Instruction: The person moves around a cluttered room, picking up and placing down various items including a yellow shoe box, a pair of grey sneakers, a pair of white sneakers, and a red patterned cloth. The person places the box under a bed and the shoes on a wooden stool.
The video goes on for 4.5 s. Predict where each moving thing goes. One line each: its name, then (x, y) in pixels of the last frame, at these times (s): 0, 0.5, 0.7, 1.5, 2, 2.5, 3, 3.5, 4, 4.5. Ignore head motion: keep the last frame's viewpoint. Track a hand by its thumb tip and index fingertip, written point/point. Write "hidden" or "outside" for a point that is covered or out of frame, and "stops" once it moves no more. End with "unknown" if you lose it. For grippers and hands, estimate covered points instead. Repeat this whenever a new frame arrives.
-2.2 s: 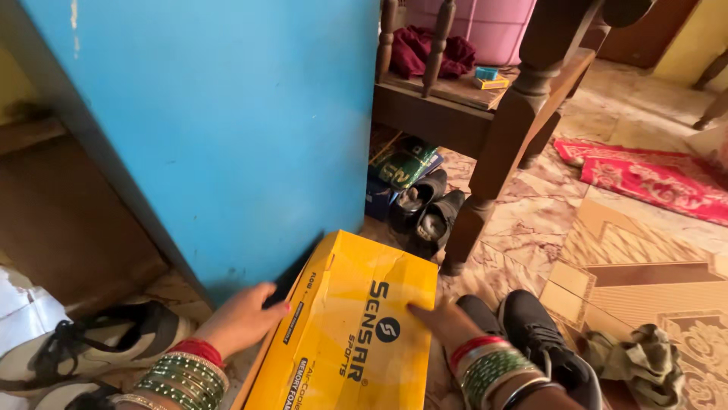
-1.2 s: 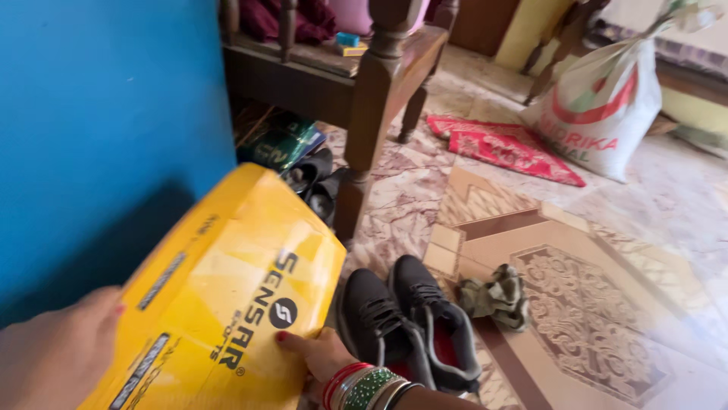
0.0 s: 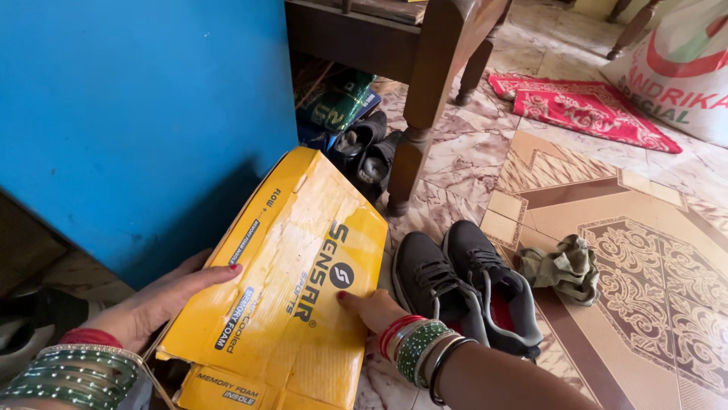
yellow shoe box: (284, 287) (273, 304) (266, 307) (258, 305) (288, 303) (278, 322) (275, 328) (264, 328) (290, 311) (294, 321)
left hand: (237, 266)/(239, 260) (204, 252)/(243, 270) (203, 257)/(233, 269) (206, 300)/(201, 281) (234, 278)/(241, 253) (216, 321)/(214, 308) (215, 331)/(219, 316) (217, 319)/(215, 315) (246, 333)/(239, 325) (220, 391)/(199, 363)
right hand: (340, 293)/(348, 308) (336, 304)/(339, 307) (333, 312)/(334, 312) (338, 318)/(335, 317) (346, 305)/(347, 312) (329, 306)/(340, 308) (320, 307)/(333, 304) (315, 295)/(325, 301) (336, 295)/(340, 279) (391, 308)/(390, 272)

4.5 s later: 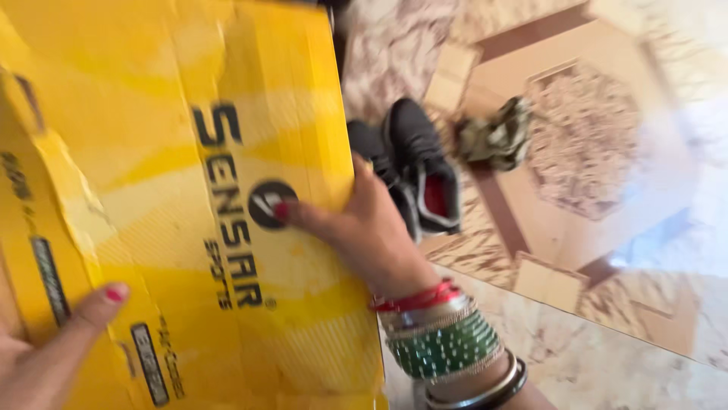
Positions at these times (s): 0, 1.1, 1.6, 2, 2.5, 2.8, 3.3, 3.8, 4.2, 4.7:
yellow shoe box: (188, 216) hidden hidden hidden hidden hidden hidden outside outside outside

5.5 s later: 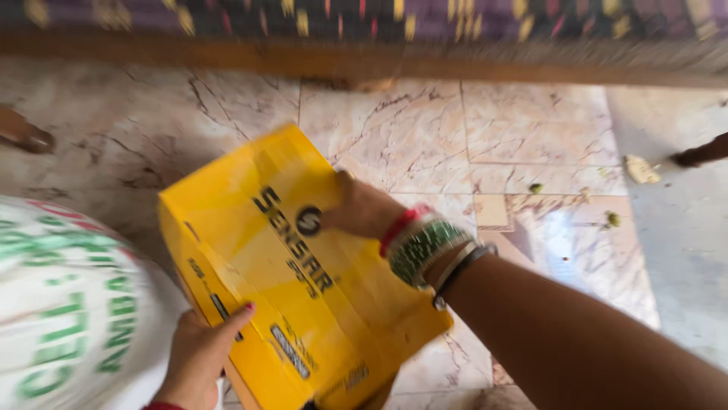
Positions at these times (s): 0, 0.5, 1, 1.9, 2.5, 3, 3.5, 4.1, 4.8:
yellow shoe box: (298, 273) (309, 200) (314, 154) (328, 113) (297, 92) (260, 93) (231, 75) (241, 69) (259, 69)
left hand: (248, 312)/(249, 304) (250, 218)/(232, 220) (281, 196)/(273, 151) (322, 186)/(323, 141) (297, 162)/(297, 123) (285, 136)/(288, 109) (227, 106)/(232, 87) (213, 99)/(228, 74) (265, 113)/(256, 98)
right hand: (319, 221)/(329, 185) (309, 197)/(316, 147) (346, 243)/(338, 192) (384, 176)/(376, 141) (341, 161)/(353, 117) (342, 170)/(364, 133) (342, 205)/(345, 152) stops

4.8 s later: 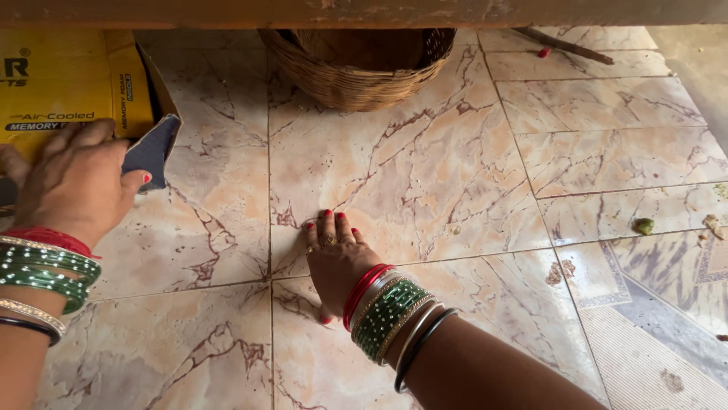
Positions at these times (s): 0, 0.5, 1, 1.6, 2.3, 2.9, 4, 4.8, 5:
yellow shoe box: (74, 105) outside outside outside outside outside outside outside outside
left hand: (143, 181)/(120, 157) (169, 216)/(111, 141) (73, 216)/(17, 149) (3, 248)/outside (183, 167)/(166, 121) (314, 211)/(325, 170) outside outside outside
right hand: (326, 317)/(312, 218) (322, 303)/(310, 201) (330, 271)/(335, 196) (318, 274)/(314, 174) (276, 156)/(342, 72) (446, 73)/(317, 147) (267, 287)/(259, 183) (286, 317)/(266, 207) (293, 311)/(274, 204)

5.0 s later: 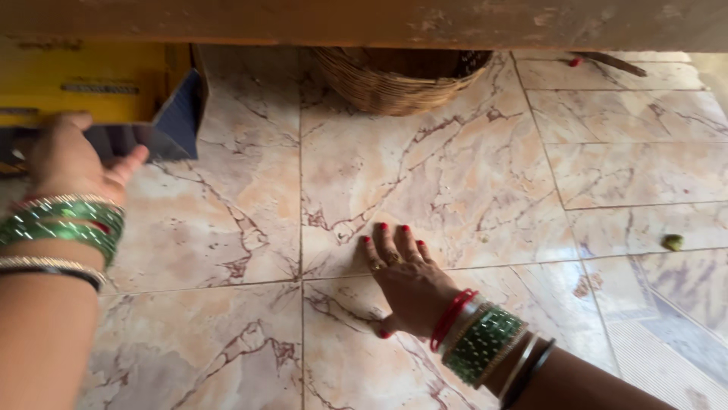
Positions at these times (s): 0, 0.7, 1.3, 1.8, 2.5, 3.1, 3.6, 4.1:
yellow shoe box: (97, 100) (45, 86) (45, 86) (45, 86) (45, 86) hidden hidden hidden
left hand: (83, 120)/(60, 128) (143, 148)/(118, 149) (239, 246)/(219, 198) (350, 299)/(328, 235) unknown
right hand: (382, 341)/(368, 235) (383, 352)/(367, 242) (369, 321)/(387, 228) (461, 334)/(454, 255) unknown

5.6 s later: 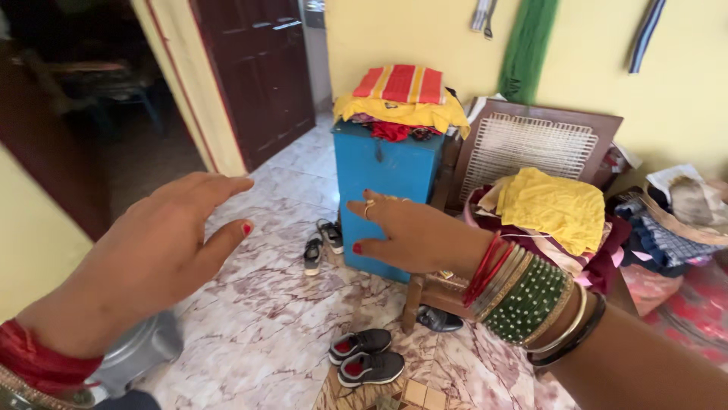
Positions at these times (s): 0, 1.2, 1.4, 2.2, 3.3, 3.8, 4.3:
pair of grey sneakers: (365, 358) (365, 358) (365, 358) (365, 358) (359, 334) (439, 281) (594, 258)
left hand: (246, 227)/(247, 181) (314, 248)/(316, 236) (320, 266)/(321, 254) (353, 342)/(352, 334) (352, 351)/(350, 343) (428, 287)/(432, 284) (584, 248)/(590, 239)
right hand: (361, 247)/(355, 199) (362, 277)/(373, 257) (356, 290)/(366, 272) (372, 351)/(386, 339) (384, 339)/(390, 321) (460, 296)/(468, 274) (634, 281)/(653, 255)

